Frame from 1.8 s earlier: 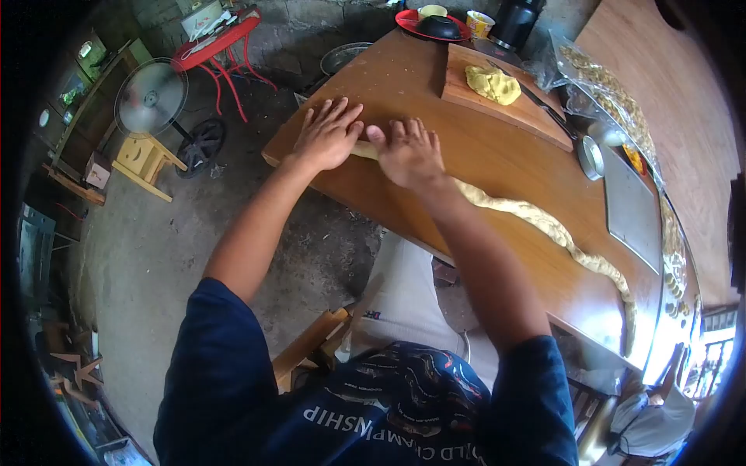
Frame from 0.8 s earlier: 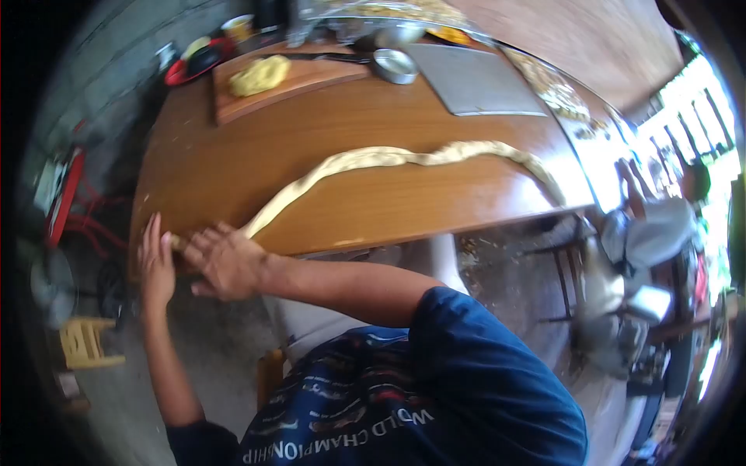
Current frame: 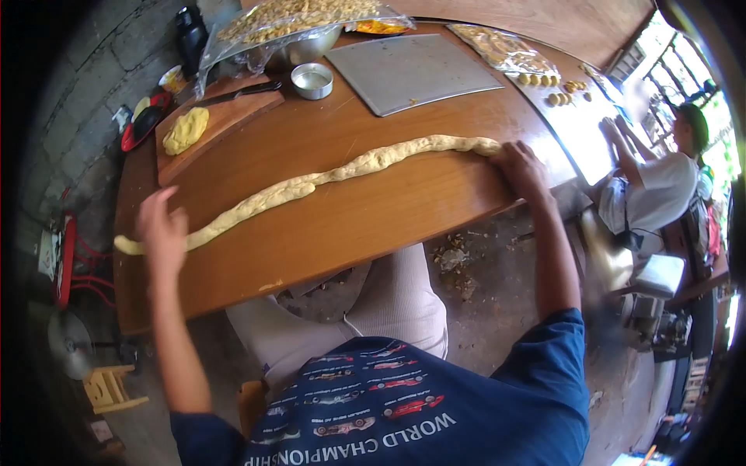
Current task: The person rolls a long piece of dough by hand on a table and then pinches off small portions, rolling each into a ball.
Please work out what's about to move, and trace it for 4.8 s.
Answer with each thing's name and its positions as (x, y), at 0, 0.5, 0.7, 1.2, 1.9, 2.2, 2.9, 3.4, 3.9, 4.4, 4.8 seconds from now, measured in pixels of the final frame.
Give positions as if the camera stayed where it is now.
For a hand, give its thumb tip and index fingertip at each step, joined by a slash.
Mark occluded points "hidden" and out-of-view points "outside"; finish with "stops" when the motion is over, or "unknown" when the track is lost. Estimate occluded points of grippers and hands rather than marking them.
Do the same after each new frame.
long dough rope: (332, 175) (321, 167) (326, 167) (374, 156) (296, 186) (293, 176) (350, 221) (354, 201) (356, 198) (294, 194) (291, 186)
left hand: (176, 212)/(172, 190) (302, 173)/(296, 166) (310, 169)/(307, 149) (371, 159)/(363, 151) (358, 181)/(352, 156) (346, 145)/(328, 116) (347, 252)/(333, 206) (338, 213)/(333, 201) (335, 213)/(333, 198) (232, 217)/(218, 203) (155, 259)/(142, 240)
right hand: (496, 158)/(506, 150) (523, 133)/(521, 128) (511, 149)/(511, 136) (396, 162)/(390, 151) (357, 169)/(366, 151) (351, 132)/(357, 109) (387, 229)/(394, 188) (495, 147)/(501, 132) (548, 151)/(551, 154) (624, 51)/(621, 44) (586, 46)/(589, 38)

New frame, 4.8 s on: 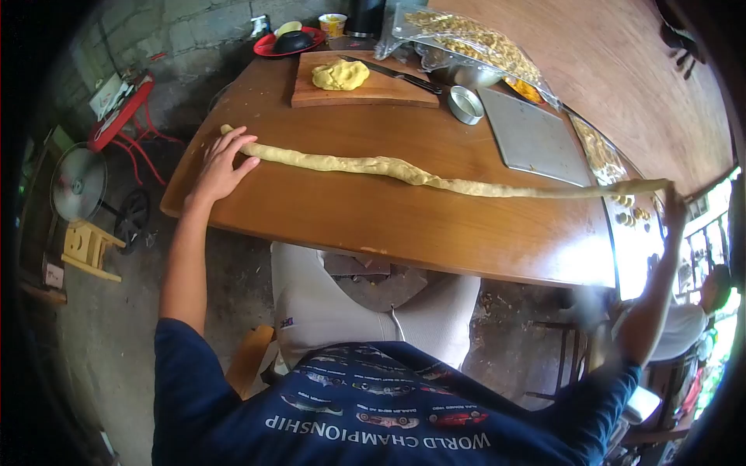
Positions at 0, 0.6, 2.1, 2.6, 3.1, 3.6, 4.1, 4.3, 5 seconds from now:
long dough rope: (431, 181) (432, 179) (510, 188) (499, 172) (504, 179) stops
left hand: (255, 162)/(251, 138) (259, 145)/(242, 147) (404, 142)/(399, 135) (412, 127)/(412, 138) (420, 139)/(419, 137) (411, 133)/(411, 140) (418, 135)/(418, 127) (413, 139)/(412, 135) (359, 92)/(358, 88)
right hand: (669, 188)/(673, 182) (434, 197)/(446, 160) (408, 141)/(408, 128) (415, 140)/(415, 124) (416, 146)/(412, 129) (414, 140)/(417, 129) (415, 146)/(419, 124) (412, 146)/(414, 130) (417, 150)/(420, 143)

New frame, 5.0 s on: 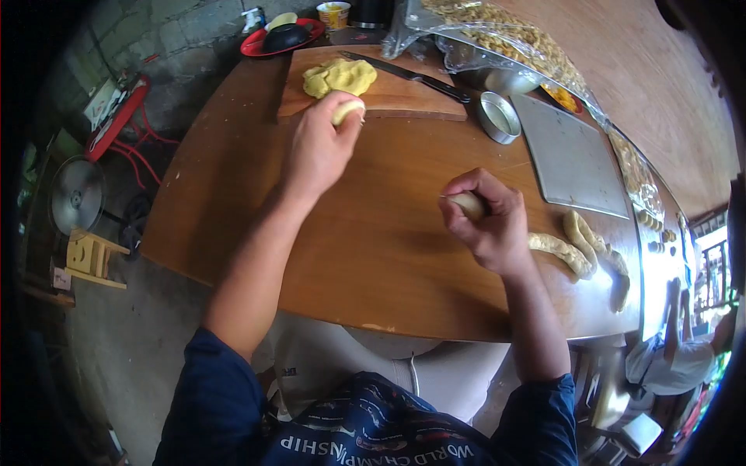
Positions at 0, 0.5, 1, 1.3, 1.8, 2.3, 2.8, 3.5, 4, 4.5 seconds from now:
small dough piece: (347, 111) (359, 122) (442, 175) (438, 182) (451, 174) (435, 168) (438, 175) (413, 173) (423, 176) (416, 177)
left hand: (358, 112)/(358, 105) (377, 127)/(387, 121) (429, 159)/(445, 160) (426, 167)/(437, 180) (442, 187)/(437, 158) (430, 166)/(432, 156) (438, 187)/(435, 168) (418, 172)/(413, 170) (427, 196)/(435, 171) (426, 188)/(431, 178)
right hand: (441, 207)/(447, 196) (405, 243)/(402, 226) (439, 190)/(444, 168) (441, 188)/(444, 168) (450, 176)/(442, 166) (435, 187)/(433, 161) (437, 198)/(440, 163) (426, 221)/(430, 195) (433, 214)/(442, 190) (431, 209)/(441, 187)

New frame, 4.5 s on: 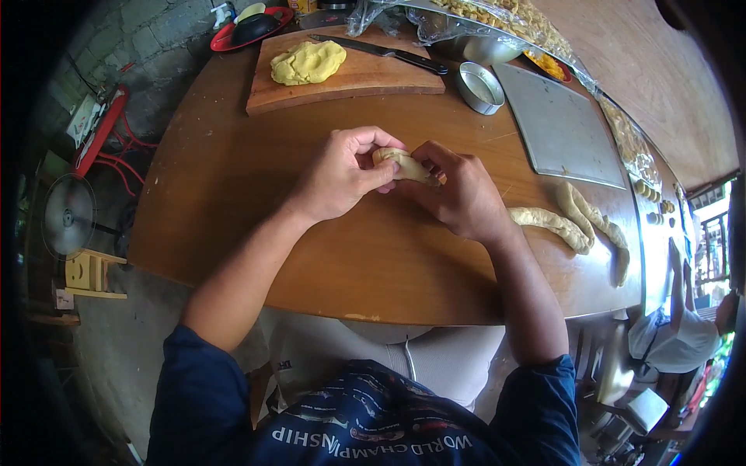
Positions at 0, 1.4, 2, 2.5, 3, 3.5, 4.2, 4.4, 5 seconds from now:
small dough piece: (387, 156) (380, 148) (363, 139) (404, 142) (388, 149) (383, 145) (376, 141) (378, 139) (454, 150)
left hand: (399, 167)/(405, 156) (398, 159)/(405, 150) (360, 131)/(379, 121) (395, 137)/(406, 116) (401, 162)/(391, 166) (400, 161)/(398, 162) (391, 150)/(400, 129) (387, 145)/(400, 115) (406, 209)/(415, 181)
right hand: (407, 189)/(416, 165) (417, 174)/(417, 157) (390, 216)/(383, 187) (407, 161)/(414, 134) (399, 170)/(397, 141) (423, 153)/(427, 143) (415, 159)/(400, 124) (394, 176)/(394, 135) (454, 138)/(451, 124)

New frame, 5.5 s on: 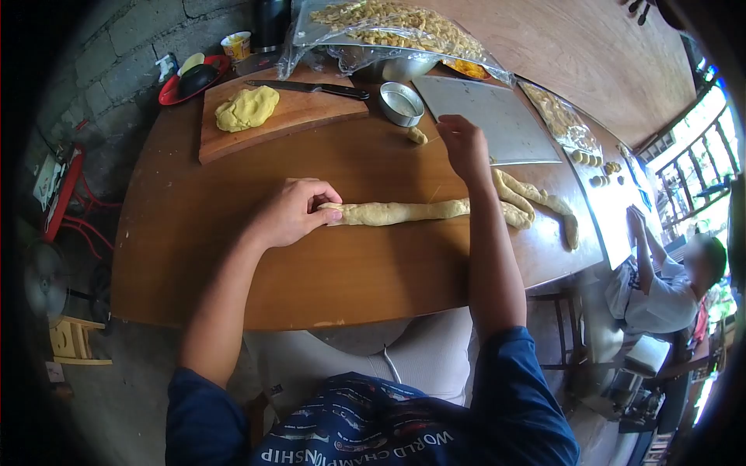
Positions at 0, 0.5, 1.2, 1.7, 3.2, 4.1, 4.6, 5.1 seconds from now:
long dough rope: (460, 207) (478, 205) stops
small dough piece: hidden hidden hidden hidden hidden (295, 172) (348, 173) (345, 174)
left hand: (339, 217)/(336, 208) (339, 186)/(338, 180) (338, 190)/(335, 168) (346, 197)/(342, 183) (340, 178)/(341, 184) (300, 164)/(310, 161) (327, 172)/(347, 166) (335, 176)/(341, 156)
right hand: (439, 126)/(439, 120) (337, 208)/(343, 180) (348, 192)/(345, 172) (346, 195)/(347, 174) (340, 195)/(344, 177) (331, 216)/(341, 209) (348, 187)/(344, 166) (343, 190)/(339, 165)

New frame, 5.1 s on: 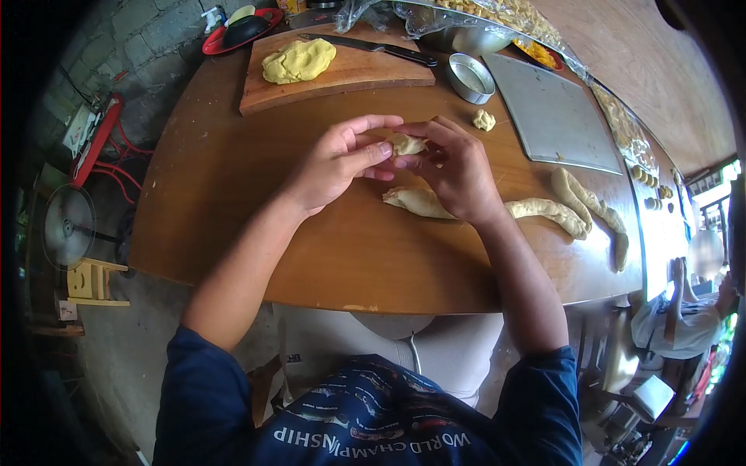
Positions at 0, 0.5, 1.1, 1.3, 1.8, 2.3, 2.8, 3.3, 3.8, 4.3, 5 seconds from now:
long dough rope: (545, 209) (545, 209) (545, 209) (516, 213) (561, 212) (558, 211) (557, 209) (557, 213) (556, 211) (559, 213) (560, 218)
small dough piece: (406, 144) (403, 147) (455, 109) stops
left hand: (395, 144)/(404, 123) (398, 149)/(402, 147) (383, 150)/(385, 133) (406, 215)/(414, 186) (419, 177)/(415, 168) (408, 168)/(404, 177) (417, 188)/(423, 145) (406, 159)/(408, 160) (401, 151)/(402, 159) (407, 181)/(416, 151) (384, 146)/(378, 138)
right hand: (401, 162)/(400, 133) (398, 166)/(402, 134) (475, 100)/(479, 89) (465, 137)/(462, 127) (419, 194)/(427, 165) (414, 190)/(424, 169) (421, 183)/(417, 163) (416, 179)/(412, 171) (418, 175)/(417, 164) (414, 185)/(411, 162) (415, 192)/(412, 179)

